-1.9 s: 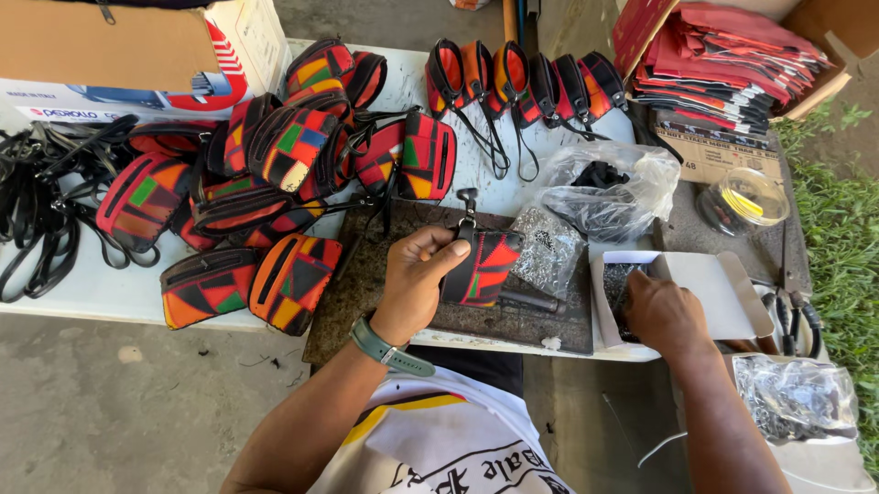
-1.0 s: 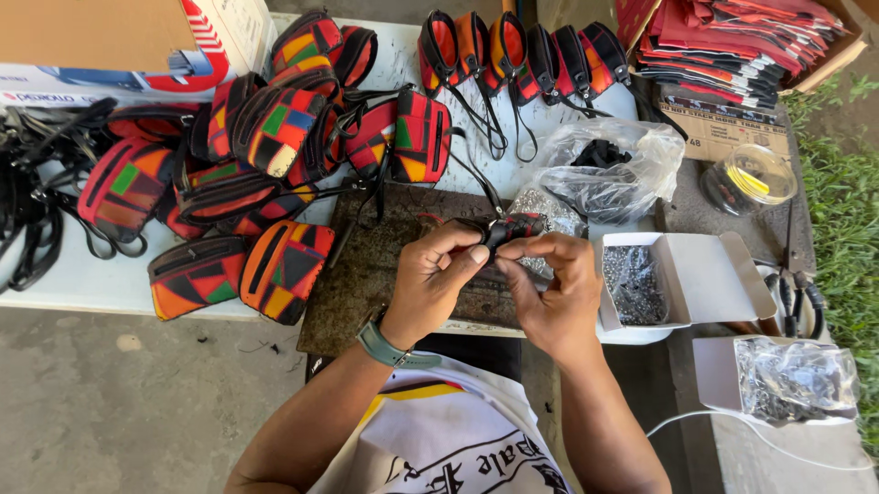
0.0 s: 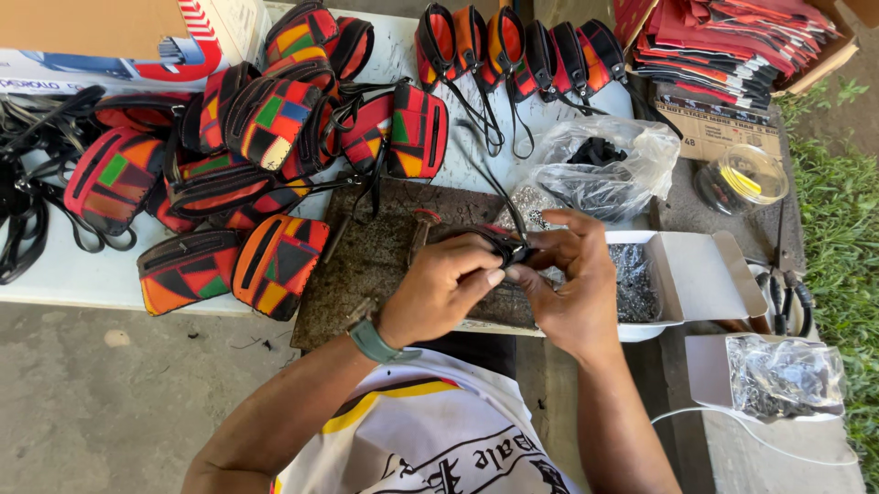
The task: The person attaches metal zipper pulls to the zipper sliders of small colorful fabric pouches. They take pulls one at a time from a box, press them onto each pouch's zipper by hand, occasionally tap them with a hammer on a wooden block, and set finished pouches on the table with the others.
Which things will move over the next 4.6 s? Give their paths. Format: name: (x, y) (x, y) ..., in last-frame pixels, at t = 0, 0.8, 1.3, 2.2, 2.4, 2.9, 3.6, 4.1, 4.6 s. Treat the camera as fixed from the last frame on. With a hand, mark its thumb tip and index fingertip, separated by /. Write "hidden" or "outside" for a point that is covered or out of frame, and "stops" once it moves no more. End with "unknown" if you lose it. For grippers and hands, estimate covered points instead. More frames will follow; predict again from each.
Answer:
red and black patchwork pouch with strap: (488, 244) (414, 376) (359, 423) (332, 378) (343, 374) (351, 380) stops
claw hammer: (426, 226) (426, 226) (426, 226) (426, 226) (426, 226) (426, 226) (658, 255) (440, 244) (450, 258)
metal punch rod: (336, 239) (336, 239) (328, 260) (312, 300) (336, 323) (356, 342) (358, 336) (362, 342) (352, 342)
left hand: (498, 272)/(497, 266) (445, 328)/(446, 331) (344, 237)/(333, 232) (323, 308)/(320, 288) (348, 338)/(350, 325) (356, 355)/(357, 337) (357, 355)/(353, 336) (363, 357)/(357, 336) (357, 353)/(354, 337)
right hand: (509, 270)/(550, 212) (454, 402)/(458, 365) (406, 440)/(407, 420) (371, 385)/(370, 376) (371, 389)/(370, 380) (394, 377)/(397, 339) (703, 222)/(714, 208) (460, 269)/(456, 240) (414, 361)/(403, 333)

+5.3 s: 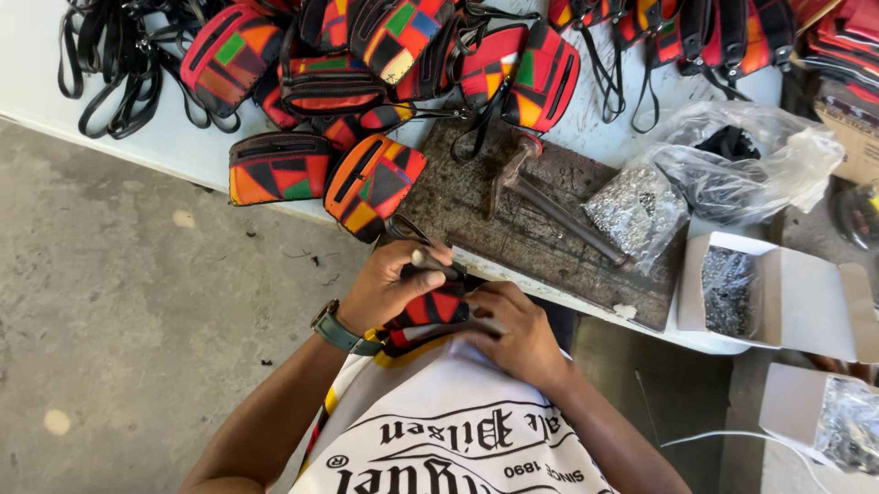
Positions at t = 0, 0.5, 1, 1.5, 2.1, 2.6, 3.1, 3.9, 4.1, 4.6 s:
red and black patchwork pouch with strap: (433, 302) (410, 303) (398, 287) (402, 285) (411, 288) (413, 298) (410, 303) (410, 289) (434, 298) (430, 290)
metal punch rod: (431, 263) (400, 265) (296, 228) hidden hidden (477, 114) (277, 132) (323, 191) (430, 256) (418, 250)
left hand: (442, 279)/(447, 264) (403, 272)/(408, 262) (320, 242)/(316, 225) (484, 124)/(482, 102) (491, 104)/(502, 79) (461, 131)/(464, 118) (284, 135)/(273, 127) (347, 216)/(346, 208) (439, 275)/(442, 265) (434, 271)/(435, 263)
right hand: (458, 337)/(474, 298) (438, 321)/(443, 302) (425, 314)/(420, 283) (429, 310)/(422, 276) (437, 309)/(444, 285) (441, 322)/(448, 297) (438, 333)/(440, 313) (455, 323)/(434, 302) (441, 332)/(428, 314) (431, 343)/(420, 328)

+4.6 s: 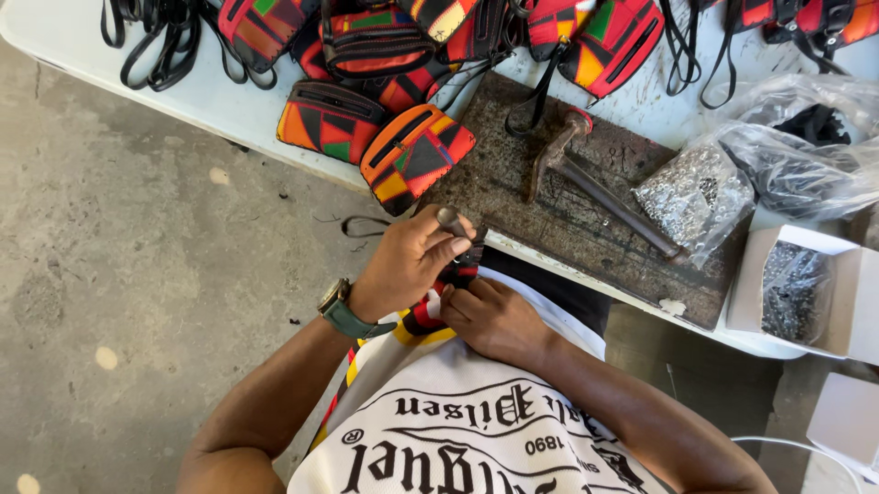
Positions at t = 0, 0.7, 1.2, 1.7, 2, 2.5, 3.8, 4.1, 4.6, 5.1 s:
red and black patchwork pouch with strap: (460, 265) (457, 277) (461, 276) (461, 276) (462, 275) (455, 269) (679, 159) (637, 142) (632, 102) (585, 93)
claw hammer: (593, 189) (593, 189) (577, 166) (591, 190) (600, 205) (577, 203) (563, 209) stops
metal punch rod: (450, 222) (460, 251) (465, 249) (472, 249) (471, 247) (429, 230) (522, 133) hidden hidden hidden
left hand: (466, 245)/(467, 237) (460, 262)/(468, 252) (464, 266)/(465, 249) (466, 263)/(470, 242) (469, 264)/(469, 251) (445, 230)/(447, 217) (545, 137)/(542, 108) (603, 124)/(586, 90) (620, 109)/(594, 45) (569, 91)/(541, 44)
right hand: (457, 319)/(447, 303) (462, 316)/(450, 296) (581, 190)/(597, 172) outside (609, 252)/(624, 232) (583, 238)/(592, 193) (649, 220)/(764, 156) (637, 228)/(729, 162) (647, 206)/(691, 159) outside

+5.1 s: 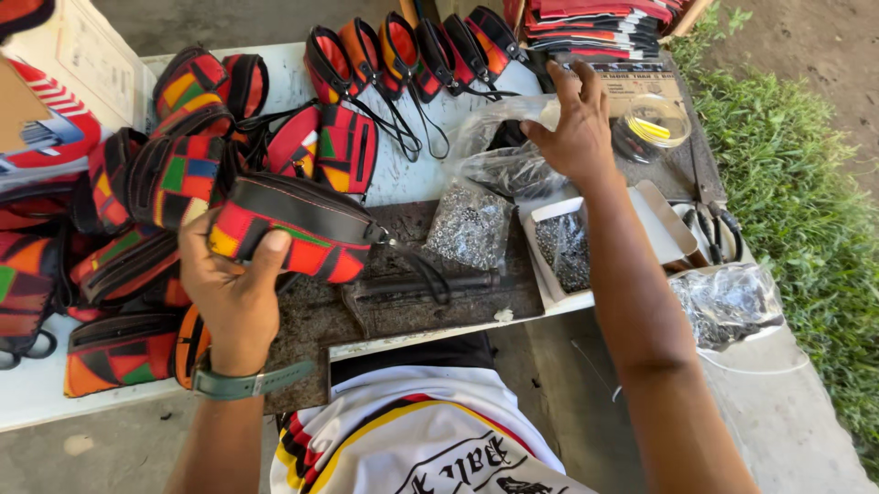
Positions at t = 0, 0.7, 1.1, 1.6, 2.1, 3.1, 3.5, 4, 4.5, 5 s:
red and black patchwork pouch with strap: (293, 229) (314, 198) (319, 227) (281, 5) (283, 61) (289, 61) (289, 61) (289, 61) (270, 57) (283, 69)
metal punch rod: hidden hidden hidden (284, 252) (290, 254) (301, 255) stops
patchwork pouch with yellow and green patches: (191, 81) (191, 81) (191, 81) (191, 81) (191, 81) (165, 42) outside (69, 236) (54, 265) (54, 265)
patchwork pouch with orange-red lining: (195, 119) (195, 119) (195, 119) (195, 119) (195, 119) (181, 97) (179, 43) (119, 160) (126, 189) (126, 189)
patchwork pouch without strap: (246, 85) (246, 85) (246, 85) (246, 85) (246, 85) (246, 85) (246, 85) (246, 85) (246, 85) (211, 80)
left hand: (277, 235)/(236, 214) (296, 202)/(250, 171) (284, 219)/(260, 192) (236, 210)/(214, 188) (331, 239)/(326, 231) (289, 277)/(283, 269) (304, 297)/(298, 292) (336, 348)/(329, 344) (158, 339)/(82, 336) (137, 262)/(28, 249)
right hand: (528, 128)/(554, 67) (422, 239)/(421, 220) (410, 252)/(399, 206) (289, 37)/(310, 30) (282, 58)/(301, 61) (173, 24)/(198, 23) outside (103, 206)/(109, 173) (237, 97)/(230, 48) (206, 85)/(194, 32)

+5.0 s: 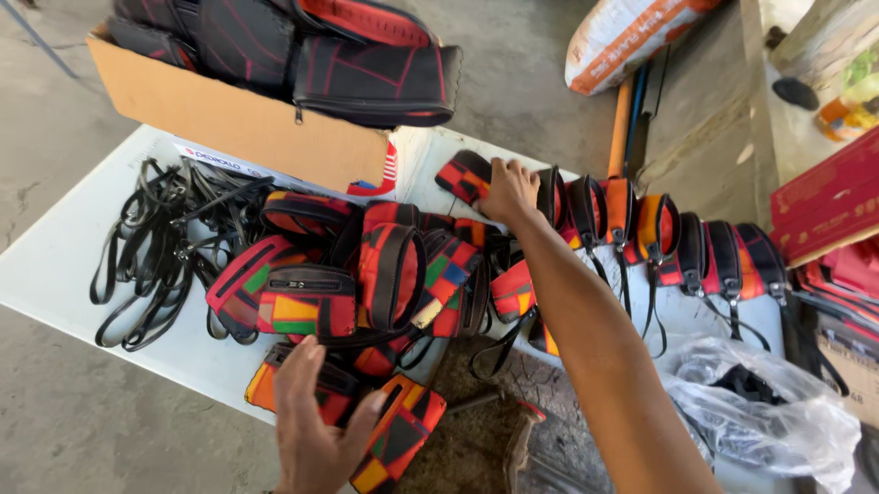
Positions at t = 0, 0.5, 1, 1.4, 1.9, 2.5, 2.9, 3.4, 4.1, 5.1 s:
patchwork pouch without strap: (467, 178) (519, 237) outside (467, 491) (466, 467) (447, 474) (477, 492) outside outside outside
red zip pouch with green and yellow patches: (544, 336) (544, 336) (544, 336) (544, 336) (581, 371) (501, 481) stops
left hand: (378, 394)/(316, 349) (423, 460)/(393, 397) outside outside outside/(475, 481) outside/(443, 483) outside outside outside outside
right hand: (474, 199)/(491, 156) (543, 307)/(574, 301) outside outside (586, 378)/(612, 351) outside outside outside/(675, 492) outside outside

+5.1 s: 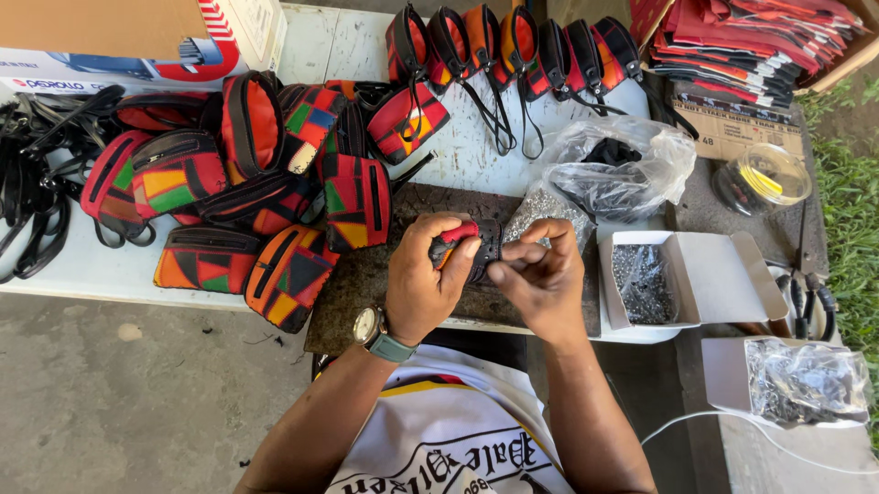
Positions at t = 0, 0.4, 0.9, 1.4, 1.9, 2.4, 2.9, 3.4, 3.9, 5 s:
patchwork pouch without strap: (467, 248) (432, 257) (405, 260) (433, 255) (452, 243) (481, 254) (482, 252) (461, 242) (470, 193) (471, 212)
red pouch with white and yellow patches: (408, 122) (408, 122) (408, 122) (408, 122) (408, 122) (408, 122) (408, 122) (408, 122) (408, 122) (449, 144)
left hand: (476, 242)/(456, 223) (449, 262)/(424, 239) (407, 249)/(388, 238) (441, 249)/(417, 232) (461, 240)/(436, 224) (485, 245)/(467, 219) (486, 247)/(468, 227) (469, 252)/(452, 228) (361, 176)/(319, 137) (424, 134)/(413, 136)
right hand: (498, 273)/(529, 243) (456, 273)/(479, 246) (541, 231)/(548, 227) (560, 226)/(559, 216) (532, 227)/(531, 215) (509, 250)/(537, 235) (513, 270)/(537, 239) (486, 251)/(506, 222) (498, 218)/(503, 190) (522, 233)/(534, 215)

